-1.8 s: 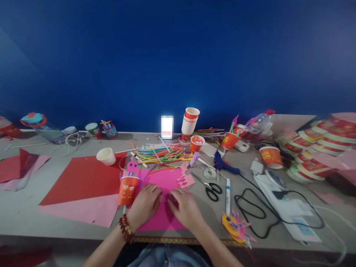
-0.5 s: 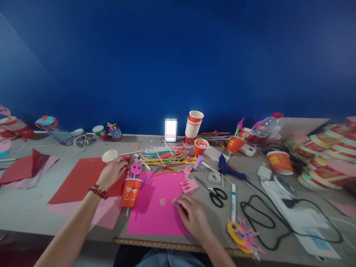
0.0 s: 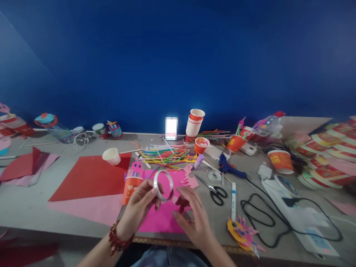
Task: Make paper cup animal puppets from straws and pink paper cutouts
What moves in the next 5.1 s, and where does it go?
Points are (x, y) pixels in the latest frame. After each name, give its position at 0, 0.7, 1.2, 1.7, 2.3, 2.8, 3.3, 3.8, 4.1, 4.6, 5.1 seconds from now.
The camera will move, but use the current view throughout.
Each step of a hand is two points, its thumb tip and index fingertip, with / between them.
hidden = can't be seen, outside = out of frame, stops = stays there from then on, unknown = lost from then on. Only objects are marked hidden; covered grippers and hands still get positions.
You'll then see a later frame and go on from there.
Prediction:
white double-sided tape roll: (164, 185) (172, 203) (174, 200) (172, 199) (171, 205) (168, 188) (168, 191) (168, 193) (169, 196) (157, 199) (154, 195)
left hand: (154, 187)/(155, 189) (169, 208)/(171, 209) (167, 198)/(171, 201) (163, 192)/(166, 194) (164, 191)/(162, 188) (170, 203)/(175, 201) (170, 204)/(175, 202) (169, 202)/(174, 205) (169, 203)/(171, 208) (156, 214)/(162, 214) (155, 209)/(159, 207)
right hand: (176, 208)/(176, 192) (177, 211)/(178, 215) (180, 205)/(182, 210) (182, 202)/(181, 209) (179, 208)/(177, 191) (180, 205)/(177, 196) (181, 203)/(181, 204) (178, 201)/(177, 205) (177, 204)/(177, 209) (178, 198)/(180, 201) (179, 198)/(176, 202)

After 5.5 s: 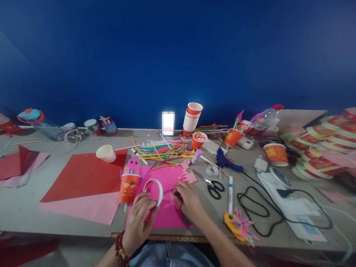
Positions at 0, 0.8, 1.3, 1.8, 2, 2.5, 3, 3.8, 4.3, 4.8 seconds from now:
white double-sided tape roll: (153, 194) (154, 194) (165, 190) (159, 187) (161, 187) (163, 193) (165, 196) (163, 195) (153, 178) (154, 179)
small pink paper circle with blue heart: (173, 196) (174, 195) hidden hidden hidden hidden (166, 199) stops
left hand: (153, 208)/(157, 206) (154, 208)/(157, 205) (161, 202)/(164, 190) (163, 201)/(166, 188) (163, 202)/(169, 190) (162, 208)/(168, 206) (161, 210)/(169, 209) (162, 204)/(165, 210) (150, 190)/(152, 187) (151, 188)/(155, 186)
right hand: (175, 195)/(174, 197) (177, 191)/(173, 192) (170, 205)/(165, 198) (172, 198)/(171, 200) (173, 198)/(172, 199) (175, 207)/(173, 209) (177, 207)/(175, 211) (172, 205)/(171, 211) (173, 199)/(172, 202) (171, 200)/(162, 190)

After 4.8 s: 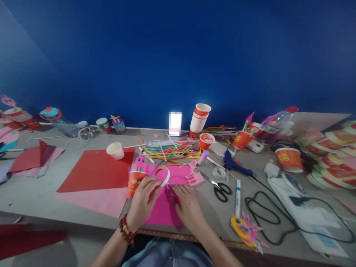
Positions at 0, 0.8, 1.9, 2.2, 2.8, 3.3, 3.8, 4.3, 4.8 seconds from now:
small pink paper circle with blue heart: hidden (149, 202) (169, 217) (170, 197) (167, 197) (171, 197) stops
left hand: (158, 186)/(162, 184) (147, 204)/(151, 195) (169, 205)/(171, 211) (167, 193)/(168, 197) (164, 195)/(168, 191) (168, 193)/(166, 187) (169, 194)/(167, 190) (170, 195)/(168, 191) (171, 197)/(168, 191)
right hand: (177, 199)/(168, 188) (179, 200)/(170, 183) (187, 196)/(188, 178) (188, 199)/(186, 181) (184, 207)/(176, 185) (176, 199)/(176, 201) (176, 195)/(176, 197) (177, 194)/(178, 197) (177, 196)/(175, 199)

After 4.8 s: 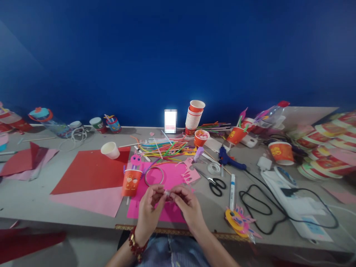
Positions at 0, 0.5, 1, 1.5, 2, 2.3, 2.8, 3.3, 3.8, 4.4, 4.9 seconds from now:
left hand: (166, 194)/(163, 188) (166, 195)/(164, 187) (169, 194)/(172, 200) (167, 196)/(169, 200) (167, 200)/(172, 201) (167, 199)/(171, 201) (168, 199)/(172, 203) (169, 198)/(170, 205) (168, 197)/(167, 203) (170, 201)/(170, 203) (169, 195)/(168, 195)
right hand: (172, 193)/(170, 195) (171, 194)/(171, 197) (173, 192)/(174, 197) (177, 197)/(172, 194) (175, 198)/(170, 199) (175, 198)/(171, 199) (175, 197)/(172, 201) (174, 198)/(172, 202) (186, 182)/(183, 183) (177, 199)/(175, 200) (173, 198)/(173, 194)

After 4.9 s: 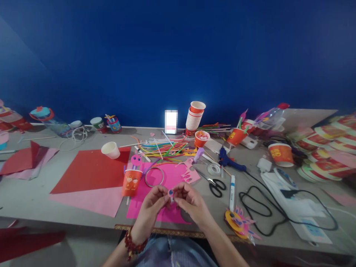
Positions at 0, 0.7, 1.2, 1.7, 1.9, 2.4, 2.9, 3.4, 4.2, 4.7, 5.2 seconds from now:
orange cup puppet with pink animal head: (132, 182) (132, 182) (134, 184) (155, 195) (162, 199) (163, 200) (164, 200) stops
small pink paper circle with blue heart: (171, 193) (170, 194) (173, 192) (179, 186) (186, 183) (184, 180) (184, 179) (187, 179) (184, 180) stops
left hand: (170, 195)/(168, 195) (169, 194)/(167, 195) (136, 181)/(121, 168) (155, 196)/(144, 179) (162, 201)/(150, 182) (163, 201)/(152, 182) (164, 200)/(153, 181) (165, 201)/(153, 182) (165, 201)/(153, 183) (167, 202)/(155, 183) (168, 202)/(154, 182)
right hand: (173, 199)/(173, 194) (172, 194)/(175, 198) (176, 191)/(178, 196) (184, 183)/(186, 189) (190, 181)/(192, 187) (188, 179)/(190, 184) (189, 178)/(191, 184) (191, 179)/(193, 185) (185, 182)/(188, 186) (183, 182)/(186, 187) (186, 180)/(186, 186)

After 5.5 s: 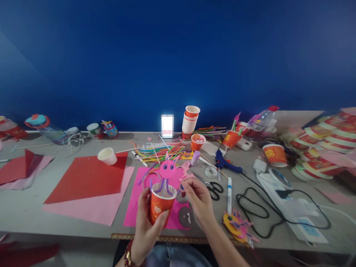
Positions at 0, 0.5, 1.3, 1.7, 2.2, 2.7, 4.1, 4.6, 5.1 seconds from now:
orange cup puppet with pink animal head: (162, 205) (164, 205) (146, 195) (154, 197) (165, 199) (168, 197) stops
small pink paper circle with blue heart: (182, 187) (184, 187) (161, 173) (169, 179) (180, 186) stops
small pink paper circle with blue heart: hidden hidden (169, 205) (172, 202) (182, 203) (175, 204) (171, 203) stops
left hand: (163, 208)/(151, 188) (165, 208)/(151, 188) (146, 196)/(136, 181) (153, 198)/(143, 182) (162, 200)/(154, 184) (171, 203)/(171, 211) (168, 204)/(171, 210) (168, 205)/(173, 207) (168, 205)/(172, 207)
right hand: (183, 183)/(182, 191) (188, 179)/(183, 190) (173, 204)/(169, 203) (177, 209)/(171, 207) (182, 201)/(184, 203) (179, 204)/(179, 207) (177, 205)/(171, 209) stops

